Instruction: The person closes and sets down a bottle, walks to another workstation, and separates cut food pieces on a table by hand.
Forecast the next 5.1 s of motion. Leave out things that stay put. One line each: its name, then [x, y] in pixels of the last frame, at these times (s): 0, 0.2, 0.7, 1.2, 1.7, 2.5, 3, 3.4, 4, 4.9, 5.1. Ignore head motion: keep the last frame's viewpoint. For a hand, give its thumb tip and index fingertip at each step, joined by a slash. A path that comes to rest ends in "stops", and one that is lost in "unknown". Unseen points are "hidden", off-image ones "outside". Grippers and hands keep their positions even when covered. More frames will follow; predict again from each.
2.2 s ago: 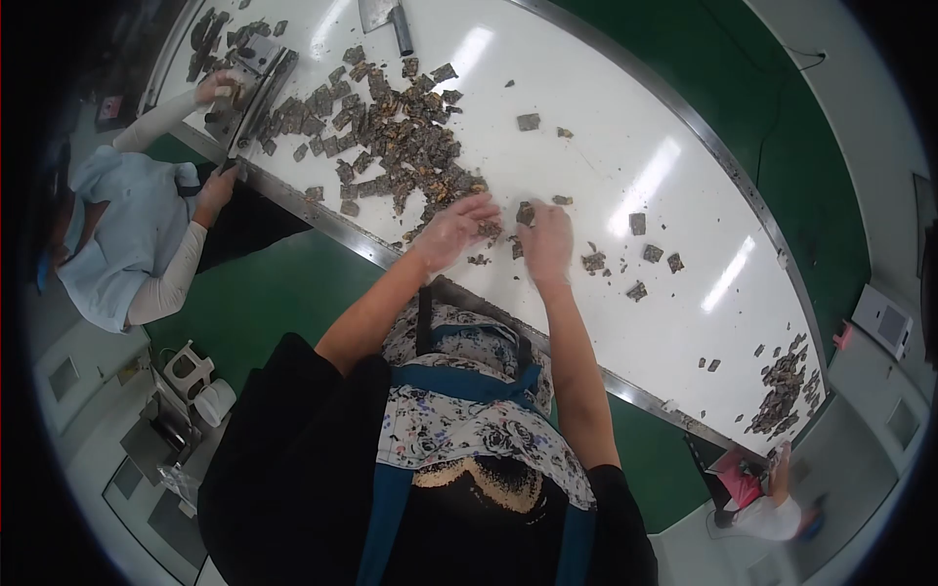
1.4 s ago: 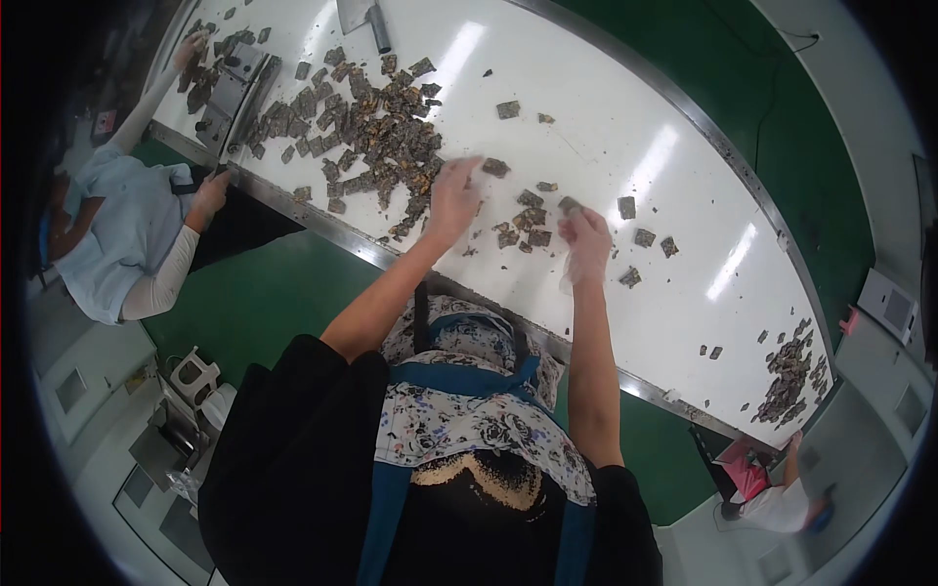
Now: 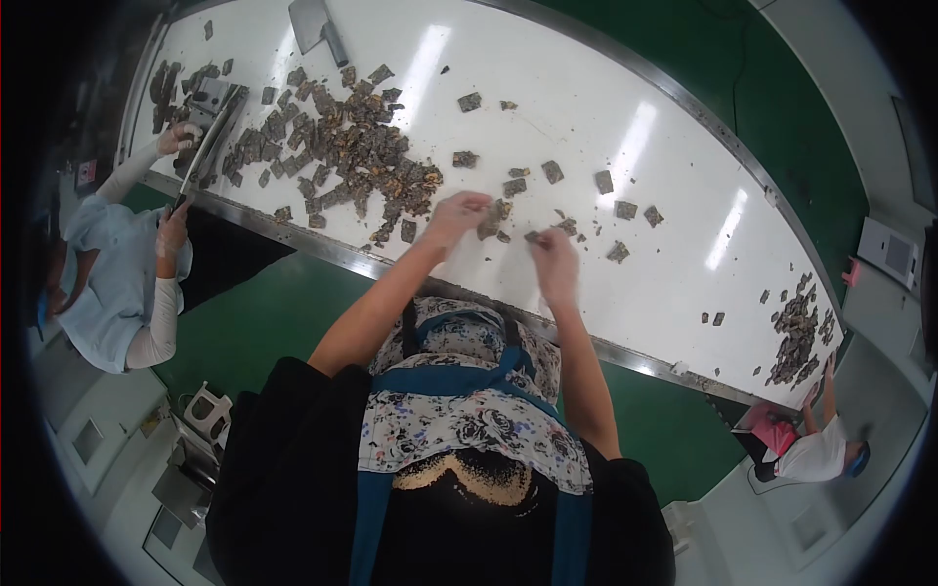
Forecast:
small dark square food piece: [535, 237] [561, 268] stops
clump of stuck food pieces: hidden hidden hidden [439, 199] [417, 181] [463, 193] [431, 177] [431, 177] [434, 183] [438, 167] [448, 185]
left hand: [490, 215]/[491, 202] [534, 223]/[538, 195] [451, 231]/[472, 215] [425, 200]/[432, 177] [399, 174]/[403, 163] [442, 183]/[449, 174] [475, 218]/[480, 207] [404, 216]/[397, 200] [397, 203]/[397, 190] [386, 197]/[390, 177] [410, 202]/[414, 182]
right hand: [537, 245]/[544, 239] [606, 276]/[617, 274] [517, 236]/[521, 213] [490, 176]/[489, 156] [438, 173]/[436, 158] [477, 189]/[477, 190] [502, 219]/[504, 216] [604, 275]/[604, 270] [454, 183]/[443, 162] [444, 173]/[450, 160] [439, 200]/[451, 187]

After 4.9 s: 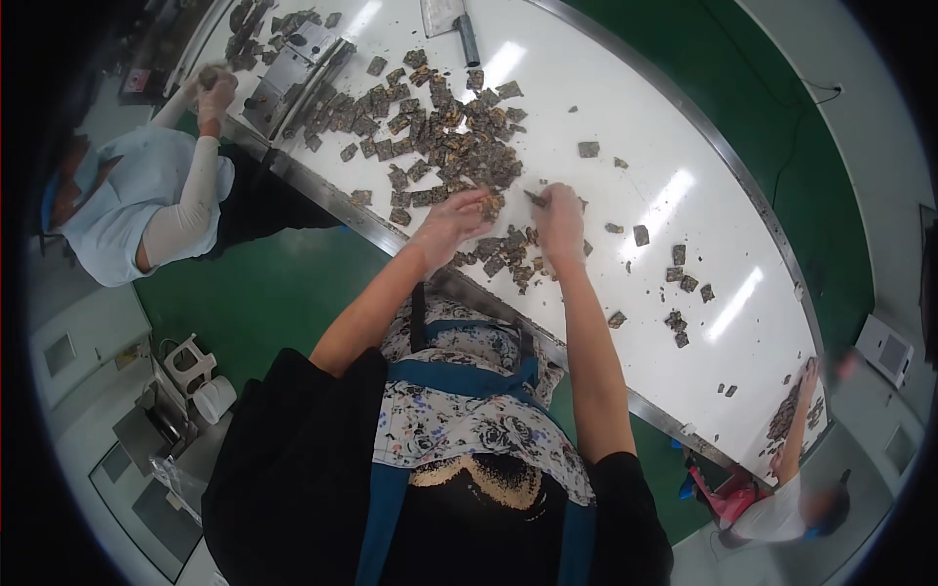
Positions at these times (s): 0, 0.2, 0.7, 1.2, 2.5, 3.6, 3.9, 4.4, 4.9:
dark rectangular food piece: [640, 234] [640, 234] [640, 234] [640, 234] [639, 237] [632, 290] stops
clump of stuck food pieces: [536, 199] [538, 218] [606, 280] [680, 324] hidden hidden hidden hidden hidden
left hand: [482, 215]/[485, 194] [505, 226]/[509, 206] [576, 285]/[590, 259] [522, 260]/[539, 249] [473, 267]/[469, 231] [490, 235]/[496, 215] [503, 244]/[503, 232] [464, 233]/[472, 225] [425, 206]/[418, 185]
right hand: [539, 207]/[549, 196] [528, 230]/[538, 220] [606, 282]/[614, 272] [681, 337]/[702, 327] [639, 258]/[649, 235] [538, 253]/[538, 246] [660, 297]/[663, 289] [589, 275]/[593, 267] [517, 242]/[516, 234]

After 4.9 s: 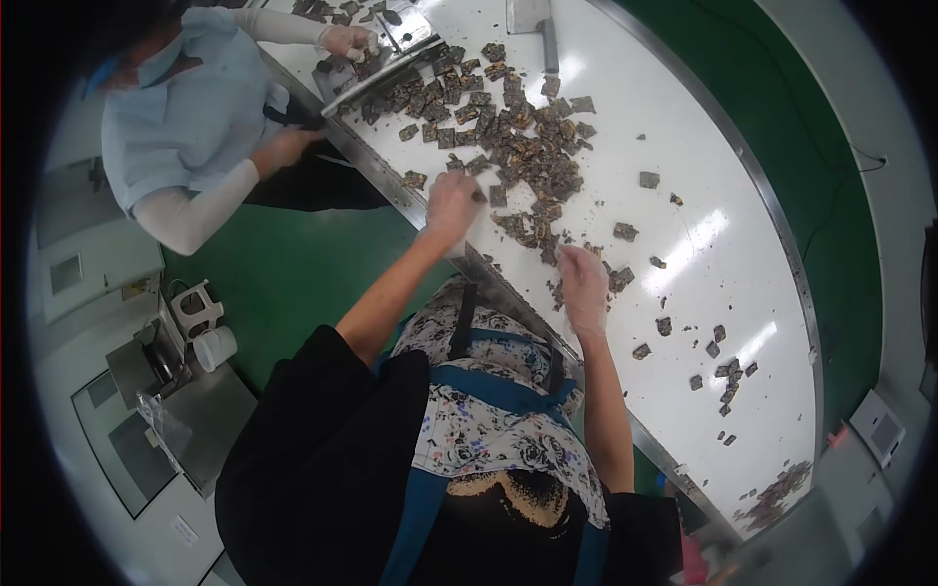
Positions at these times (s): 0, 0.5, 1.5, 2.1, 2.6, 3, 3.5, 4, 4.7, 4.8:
left hand: [477, 203]/[475, 181] [499, 203]/[488, 188] [457, 222]/[443, 202] [422, 187]/[409, 179] [506, 215]/[495, 203] [458, 175]/[441, 169] [492, 182]/[477, 174] [529, 205]/[530, 187] [447, 159]/[444, 150] [444, 162]/[438, 151]
right hand: [566, 258]/[566, 250] [551, 263]/[549, 252] [715, 382]/[730, 385] [625, 296]/[634, 281] [564, 229]/[545, 224] [561, 245]/[559, 250] [556, 255]/[560, 250] [640, 259]/[630, 260] [703, 369]/[712, 365] [682, 343]/[690, 333]

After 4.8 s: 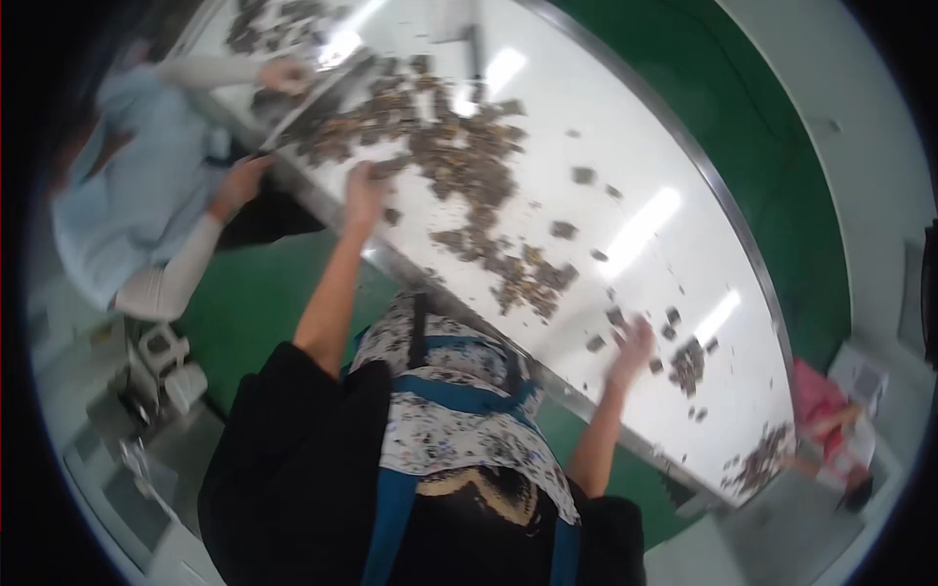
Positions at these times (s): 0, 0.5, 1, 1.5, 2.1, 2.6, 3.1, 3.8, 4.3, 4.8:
left hand: [380, 181]/[374, 171] [534, 273]/[540, 247] [450, 200]/[445, 153] [453, 216]/[457, 201] [446, 212]/[450, 203] [448, 201]/[440, 185] [466, 196]/[461, 184] [469, 192]/[468, 175] [494, 193]/[484, 174] [463, 188]/[462, 173]
right hand: [632, 329]/[640, 318] [568, 268]/[555, 260] [683, 364]/[696, 350] [558, 262]/[559, 242] [517, 239]/[522, 226] [500, 218]/[504, 201] [509, 221]/[514, 218] [512, 191]/[515, 190] [537, 207]/[516, 205] [507, 210]/[507, 207]

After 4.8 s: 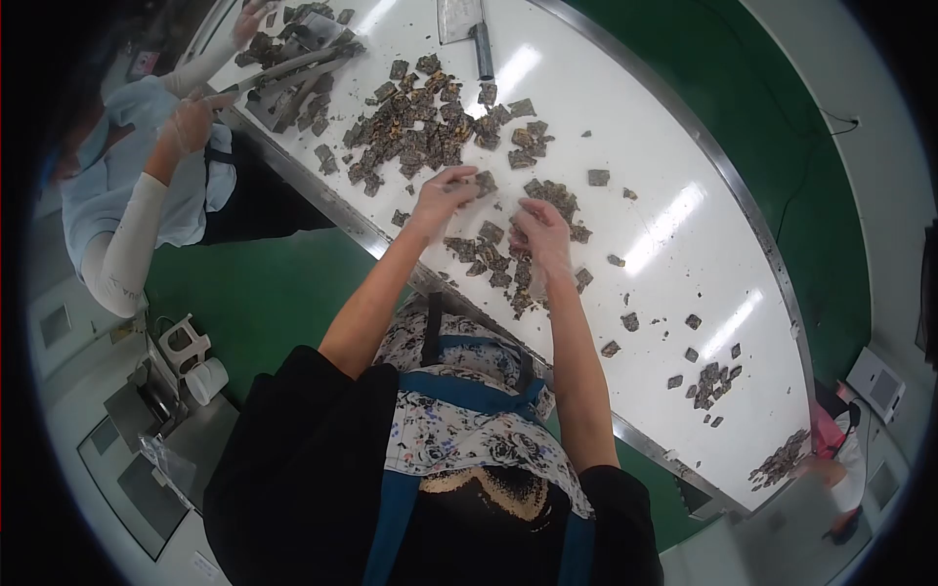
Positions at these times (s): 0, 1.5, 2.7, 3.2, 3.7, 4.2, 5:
left hand: [475, 189]/[475, 174] [595, 279]/[593, 256] [490, 238]/[488, 225] [551, 263]/[535, 248] [512, 238]/[511, 232] [558, 239]/[556, 216] [552, 259]/[550, 241]
right hand: [519, 211]/[520, 207] [607, 300]/[612, 286] [531, 250]/[529, 240] [574, 271]/[576, 269] [563, 242]/[576, 232] [600, 265]/[594, 263] [570, 209]/[574, 188]

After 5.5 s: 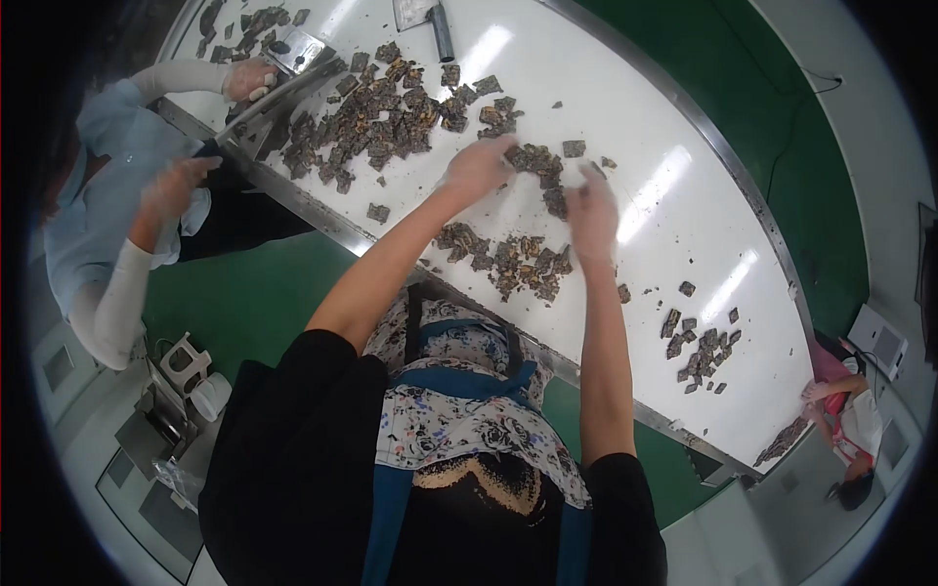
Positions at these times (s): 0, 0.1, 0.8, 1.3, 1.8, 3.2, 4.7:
left hand: [512, 173]/[507, 151] [509, 173]/[505, 153] [495, 190]/[490, 178] [487, 205]/[493, 184] [513, 222]/[519, 213] [524, 173]/[517, 162] [482, 185]/[480, 178]
right hand: [570, 191]/[581, 167] [548, 184]/[552, 157] [513, 184]/[513, 171] [534, 199]/[537, 188] [566, 233]/[562, 227] [549, 180]/[553, 162] [543, 205]/[544, 206]

